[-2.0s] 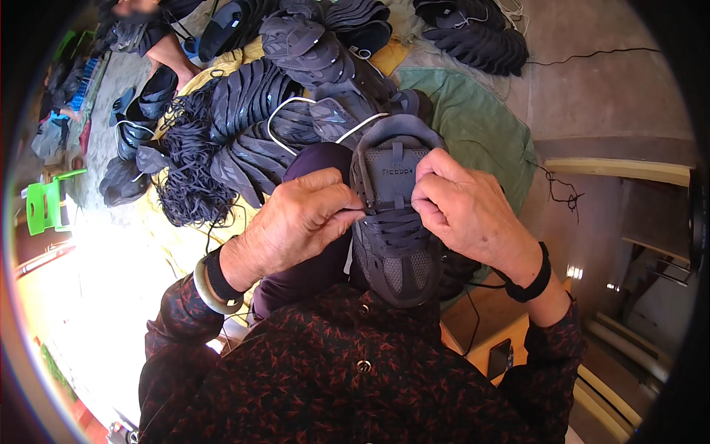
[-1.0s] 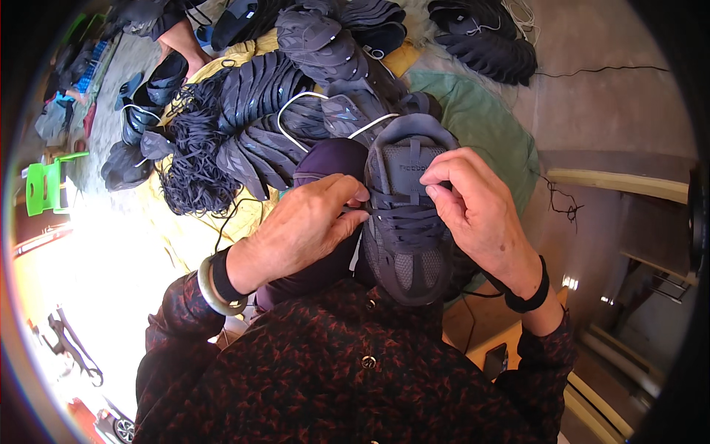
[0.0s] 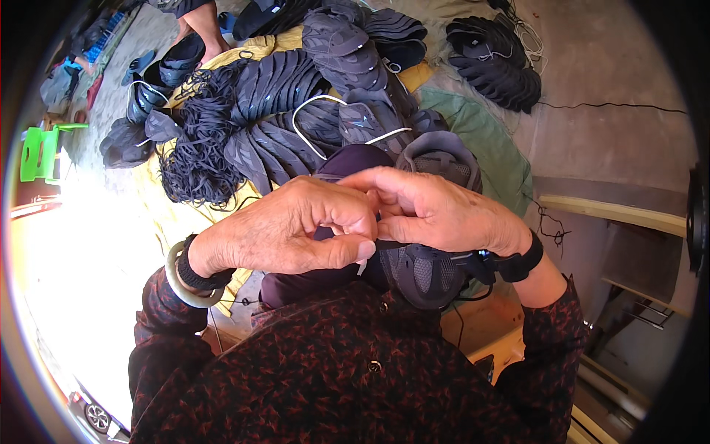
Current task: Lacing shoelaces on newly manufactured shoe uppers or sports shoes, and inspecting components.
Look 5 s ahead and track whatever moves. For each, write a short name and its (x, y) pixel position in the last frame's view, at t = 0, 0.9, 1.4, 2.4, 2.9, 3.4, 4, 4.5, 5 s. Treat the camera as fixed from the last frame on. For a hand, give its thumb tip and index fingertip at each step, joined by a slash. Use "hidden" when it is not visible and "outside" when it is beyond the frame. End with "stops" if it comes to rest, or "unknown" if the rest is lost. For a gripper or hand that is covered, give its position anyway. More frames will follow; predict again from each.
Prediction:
dark gray Reebok shoe upper: (427, 253) (432, 224) (432, 235) (422, 226) (421, 225) (420, 223) (419, 228) (429, 220) (433, 220)
dark gray flat shoelace: (379, 242) (407, 220) (424, 224) (414, 223) (414, 225) (412, 226) (413, 226) (431, 223) (437, 221)
left hand: (370, 257)/(351, 254) (264, 234)/(262, 228) (414, 217)/(422, 203) (392, 222)/(388, 220) (394, 220)/(389, 220) (393, 220)/(388, 220) (399, 221)/(389, 218) (386, 209)/(382, 205) (386, 227)/(384, 215)
right hand: (374, 228)/(344, 194) (482, 210)/(481, 207) (431, 213)/(434, 210) (434, 222)/(434, 218) (434, 216)/(430, 204) (429, 221)/(437, 221) (425, 219)/(428, 213) (503, 195)/(504, 194) (541, 149)/(527, 145)

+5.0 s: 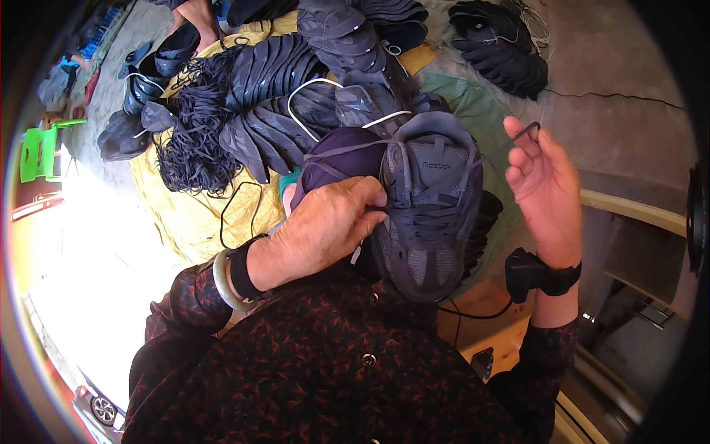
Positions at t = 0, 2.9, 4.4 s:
dark gray Reebok shoe upper: (429, 208) (534, 370) (428, 214)
dark gray flat shoelace: (433, 210) (452, 212) (431, 215)

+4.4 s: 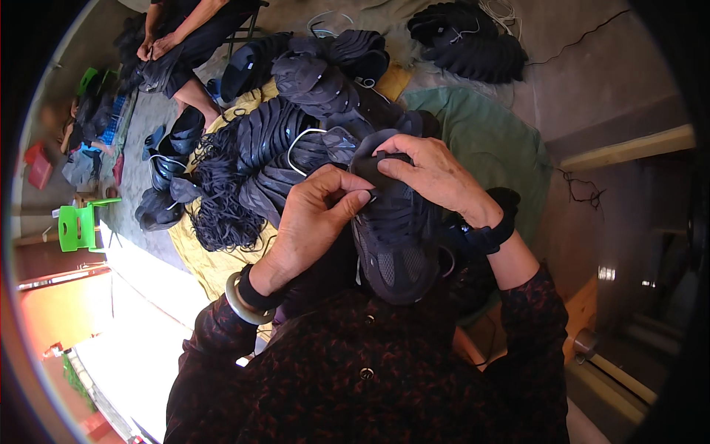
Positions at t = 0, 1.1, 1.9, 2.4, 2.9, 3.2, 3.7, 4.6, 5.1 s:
dark gray flat shoelace: (393, 218) (393, 224) (394, 224) (393, 225) (398, 213) (402, 210) (410, 213) (394, 215) (407, 214)
left hand: (369, 198)/(367, 189) (364, 208)/(361, 202) (372, 212)/(367, 205) (378, 212)/(373, 207) (374, 209)/(370, 203) (375, 209)/(373, 203) (361, 225)/(368, 203) (319, 214)/(319, 201) (384, 198)/(390, 188)
right hand: (385, 165)/(384, 153) (390, 175)/(382, 160) (411, 170)/(404, 154) (410, 208)/(411, 200) (463, 177)/(463, 172) (506, 150)/(496, 154) (603, 144)/(603, 136) (491, 162)/(485, 150) (446, 181)/(445, 178)

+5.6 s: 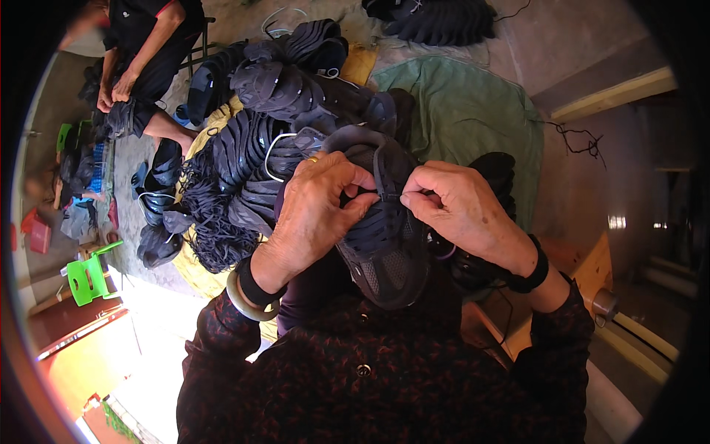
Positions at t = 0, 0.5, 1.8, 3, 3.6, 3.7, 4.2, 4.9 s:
dark gray flat shoelace: (380, 218) (379, 218) (357, 202) (364, 208) (354, 207) (352, 207) (341, 216) (357, 207)
left hand: (366, 201)/(365, 187) (370, 203)/(368, 192) (169, 234)/(167, 235) (310, 216)/(308, 214) (225, 219)/(222, 229) (220, 218)/(219, 229) (178, 214)/(194, 232) (317, 209)/(312, 190)
right hand: (413, 199)/(422, 200) (405, 200)/(414, 198) (409, 188)/(417, 191) (419, 188)/(415, 160) (401, 191)/(397, 181) (402, 191)/(396, 180) (383, 194)/(372, 181) (378, 187)/(373, 176)

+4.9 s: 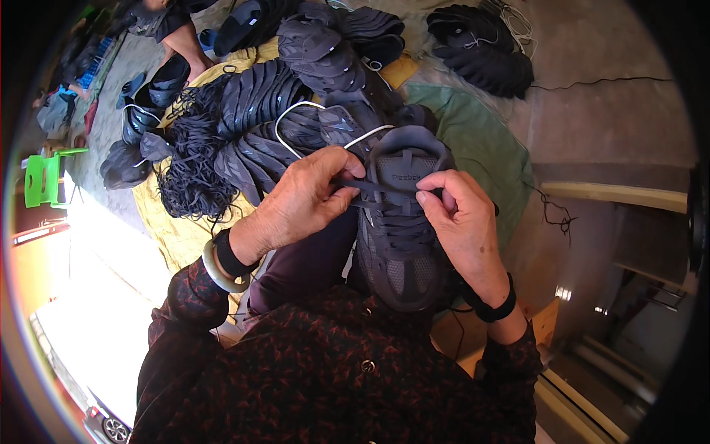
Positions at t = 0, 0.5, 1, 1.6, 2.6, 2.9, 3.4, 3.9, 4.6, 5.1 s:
dark gray Reebok shoe upper: (404, 220) (403, 220) (397, 223) (397, 224) (381, 250) (381, 250) (381, 250) (398, 221) (390, 225) (390, 224)
dark gray flat shoelace: (398, 208) (394, 208) (396, 214) (400, 215) (340, 244) (336, 240) (342, 235) (382, 208) (389, 218) (385, 217)
left hand: (354, 194)/(358, 174) (315, 164)/(316, 160) (352, 202)/(352, 195) (362, 212)/(363, 207) (320, 271)/(309, 265) (308, 266)/(294, 262) (298, 267)/(286, 261) (263, 234)/(259, 230) (375, 204)/(382, 192) (364, 209)/(363, 207)
right hand: (424, 197)/(426, 186) (424, 196)/(426, 188) (418, 191)/(418, 184) (409, 183)/(408, 178) (319, 232)/(293, 208) (344, 217)/(327, 203) (344, 218)/(347, 211) (453, 185)/(453, 183) (398, 203)/(399, 196) (398, 204)/(406, 204)

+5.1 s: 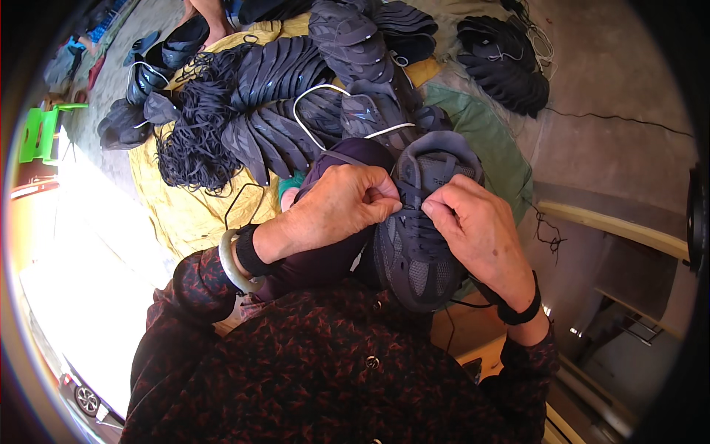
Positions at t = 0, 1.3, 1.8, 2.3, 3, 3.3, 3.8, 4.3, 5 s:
dark gray flat shoelace: (414, 218) (416, 222) (421, 221) (416, 207) (415, 206) (422, 207) (429, 215) stops
left hand: (392, 206)/(390, 203) (391, 202)/(380, 197) (363, 190)/(353, 193) (350, 194)/(344, 196) (365, 180)/(364, 167) (378, 186)/(372, 170) (299, 178)/(293, 176) outside outside
right hand: (430, 207)/(438, 208) (438, 202)/(442, 200) (498, 175)/(469, 174) (581, 181)/(576, 189) (618, 201)/(618, 192) (578, 183)/(576, 172) (506, 181)/(498, 168) (478, 207)/(481, 205) (475, 211)/(485, 212)

